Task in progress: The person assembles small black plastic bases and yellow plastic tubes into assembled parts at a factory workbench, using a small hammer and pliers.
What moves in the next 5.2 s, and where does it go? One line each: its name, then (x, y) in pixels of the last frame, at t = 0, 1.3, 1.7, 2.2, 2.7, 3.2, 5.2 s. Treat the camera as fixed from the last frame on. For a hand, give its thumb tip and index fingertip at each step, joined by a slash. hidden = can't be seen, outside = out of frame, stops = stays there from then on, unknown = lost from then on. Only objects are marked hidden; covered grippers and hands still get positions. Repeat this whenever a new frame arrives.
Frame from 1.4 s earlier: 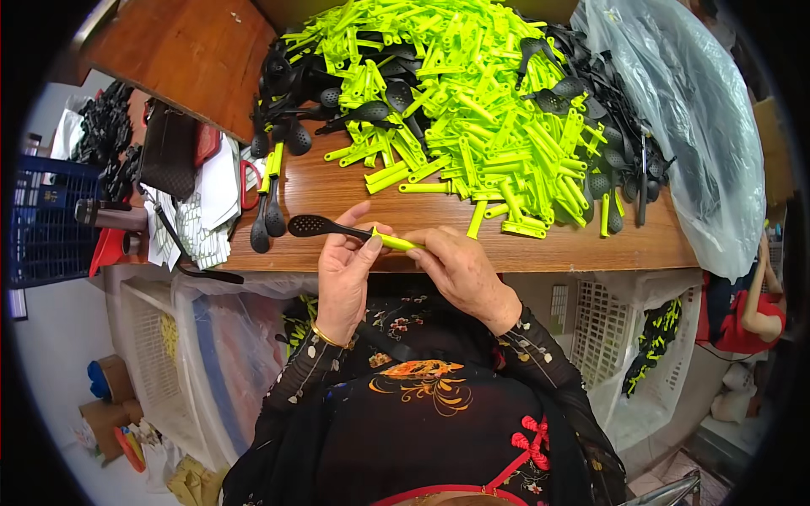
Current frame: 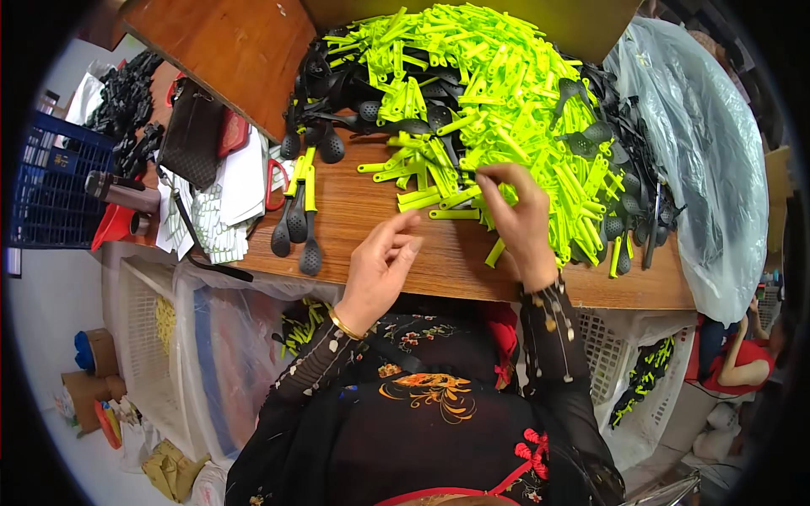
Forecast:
black slotted spoon head: hidden (410, 226) (408, 229) (406, 227) (412, 226) (411, 225) (410, 245)
left hand: (416, 244)/(414, 215) (428, 232)/(428, 225) (431, 236)/(430, 223) (424, 232)/(424, 223) (429, 235)/(430, 225) (431, 234)/(432, 223) (452, 250)/(456, 238)
right hand: (482, 180)/(484, 173) (471, 246)/(477, 243) (465, 257)/(468, 241) (470, 260)/(475, 245) (465, 262)/(472, 251) (465, 264)/(472, 253) (473, 267)/(474, 248)

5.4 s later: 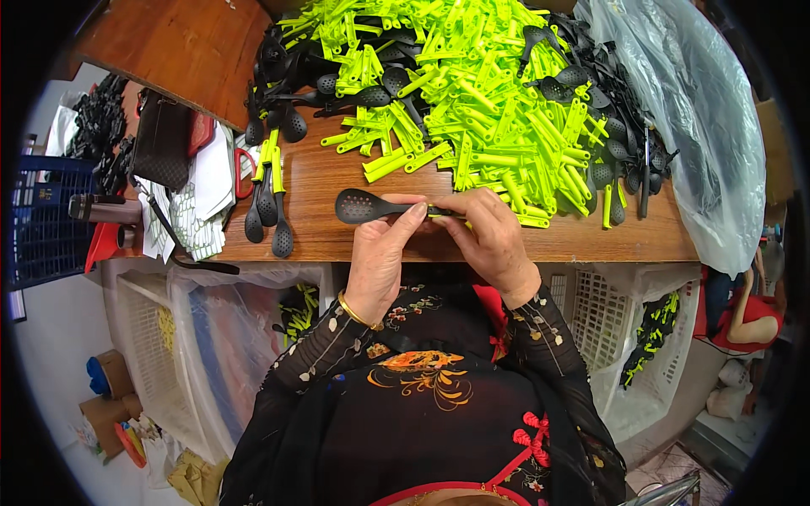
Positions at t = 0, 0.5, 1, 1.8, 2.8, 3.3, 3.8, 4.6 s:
black slotted spoon head: (375, 207) (365, 205) (357, 204) (355, 202) (357, 204) (357, 204) (356, 204) (395, 211)
yellow-green handle half: (445, 213) (436, 206) (432, 204) (428, 198) (432, 204) (432, 204) (431, 205) (472, 222)
yellow-green handle half: hidden (473, 215) (473, 215) (512, 227) (497, 214) (496, 216) (509, 217) (509, 217)
left hand: (418, 208)/(423, 198) (405, 203)/(406, 191) (396, 202)/(401, 190) (391, 197)/(395, 187) (393, 201)/(397, 189) (394, 201)/(398, 189) (394, 202)/(397, 191) (434, 214)/(439, 203)
right hand: (442, 222)/(441, 198) (499, 185)/(500, 171) (495, 196)/(488, 186) (515, 220)/(512, 204) (536, 193)/(538, 186) (508, 221)/(505, 210) (531, 196)/(540, 181) (511, 219)/(509, 210)

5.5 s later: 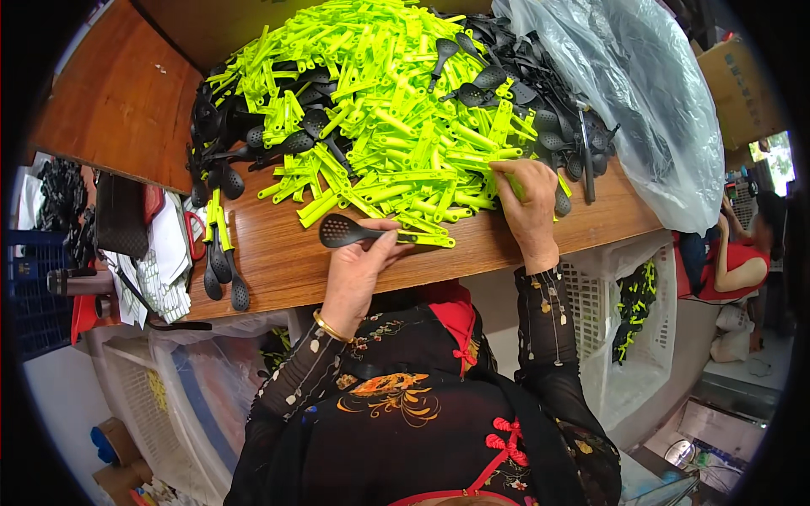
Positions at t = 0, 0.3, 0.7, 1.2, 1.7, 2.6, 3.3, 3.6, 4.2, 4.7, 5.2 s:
right hand: (499, 174)/(499, 166) (508, 193)/(506, 185) (523, 196)/(511, 183) (491, 195)/(488, 186) (511, 183)/(511, 166) (510, 144)/(509, 134) (492, 145)/(485, 134) (527, 152)/(514, 134) (504, 156)/(505, 151) (428, 155)/(421, 129) (404, 184)/(376, 172)

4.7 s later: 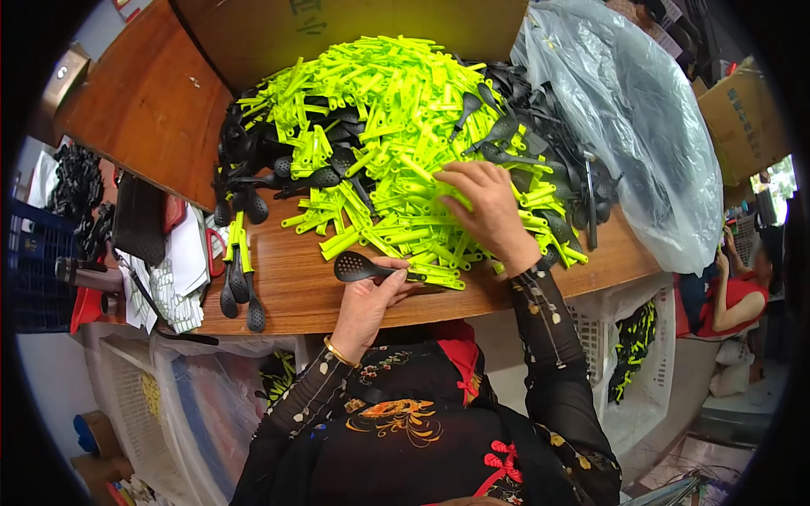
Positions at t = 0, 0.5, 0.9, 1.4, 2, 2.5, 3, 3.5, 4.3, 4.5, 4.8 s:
black slotted spoon head: (366, 269) (368, 268) (367, 269) (367, 268) (368, 267) (367, 267) (341, 268) (302, 263) (303, 271) (287, 271) (274, 281)
yellow-green handle half: (437, 281) (436, 279) (438, 281) (437, 279) (437, 278) (436, 278) (411, 264) (370, 252) (367, 263) (355, 253) (338, 259)
left hand: (401, 273)/(405, 263) (404, 273)/(408, 264) (402, 274)/(407, 265) (401, 272)/(405, 263) (401, 271)/(406, 262) (400, 271)/(404, 261) (375, 265)/(379, 257) (332, 256)/(336, 245) (336, 263)/(340, 251) (318, 261)/(321, 249) (307, 268)/(309, 256)
right hand: (446, 199)/(442, 175) (422, 225)/(397, 211) (434, 184)/(430, 172) (435, 180)/(434, 179) (417, 214)/(418, 207) (396, 208)/(383, 200) (392, 195)/(384, 185) (386, 244)/(380, 235) (385, 268)/(368, 253) (388, 261)/(375, 248) (372, 223)/(367, 213)

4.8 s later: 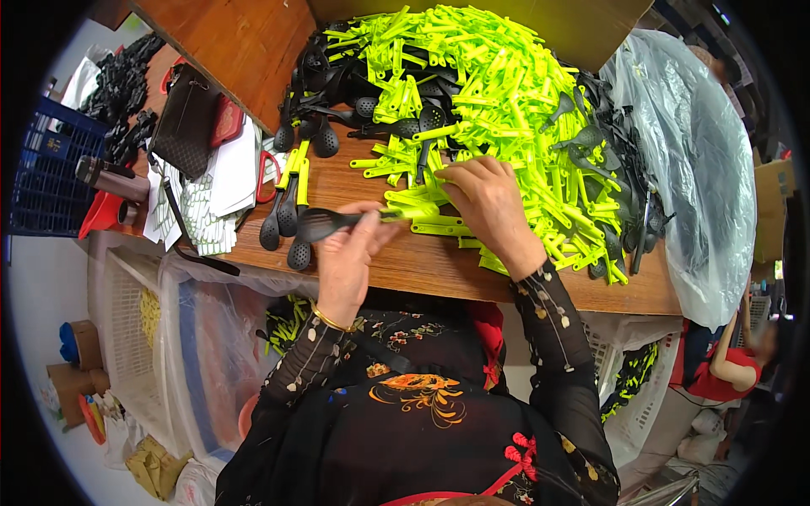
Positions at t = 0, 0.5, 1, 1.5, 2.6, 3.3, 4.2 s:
black slotted spoon head: (330, 223) (375, 226) (362, 226) (360, 227) (358, 241) (335, 218) (343, 207)
yellow-green handle half: (405, 215) (442, 241) (435, 228) (433, 227) (440, 237) (423, 231) (418, 232)
yellow-green handle half: hidden hidden (406, 190) (427, 216) (441, 232) (424, 226) (418, 227)
left hand: (370, 216)/(375, 205) (409, 232)/(415, 225) (397, 224)/(402, 214) (398, 224)/(405, 215) (419, 241)/(408, 219) (393, 226)/(386, 207) (395, 224)/(397, 209)
right hand: (447, 188)/(445, 177) (454, 177)/(440, 170) (435, 196)/(420, 183) (440, 226)/(425, 204) (444, 242)/(441, 222) (432, 244)/(436, 221) (430, 247)/(417, 214)

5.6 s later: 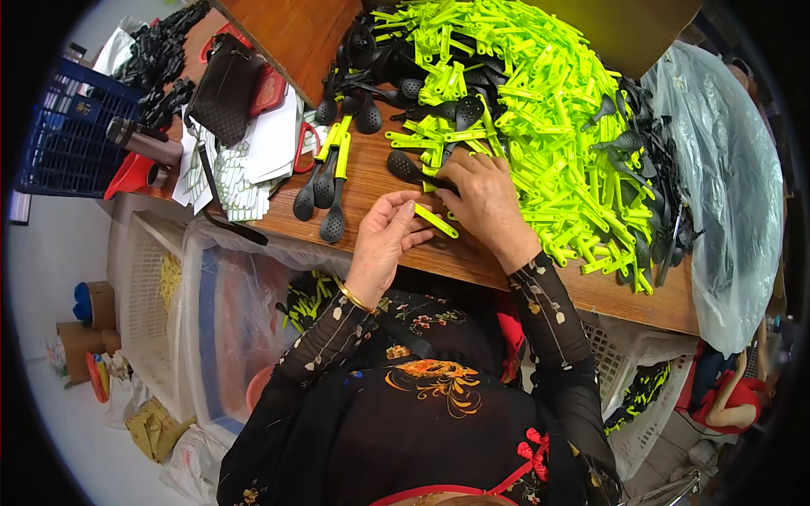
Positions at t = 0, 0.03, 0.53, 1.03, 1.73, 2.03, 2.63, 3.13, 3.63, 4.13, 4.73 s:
black slotted spoon head: (414, 171) (414, 174) (401, 191) (410, 211) (464, 245) (470, 255) hidden hidden (432, 260) (374, 230) (376, 223)
yellow-green handle half: (435, 220) (437, 221) (450, 236) (459, 231) (494, 238) (500, 245) (500, 247) (507, 250) (475, 311) (449, 252) (445, 240)
left hand: (406, 202)/(416, 195) (408, 202)/(417, 195) (417, 207)/(430, 193) (425, 221)/(440, 204) (463, 263)/(479, 243) (475, 271)/(483, 263) (478, 269)/(478, 250) (479, 267)/(480, 252) (450, 281)/(471, 288) (414, 241)/(421, 232) (415, 230)/(420, 222)
right hand: (445, 191)/(445, 179) (446, 190)/(446, 178) (446, 232)/(441, 201) (488, 233)/(476, 213) (512, 236)/(512, 220) (521, 232)/(523, 214) (480, 258)/(484, 233) (483, 257)/(495, 237) (481, 326)/(479, 328) (496, 247)/(491, 222) (480, 206)/(485, 202)

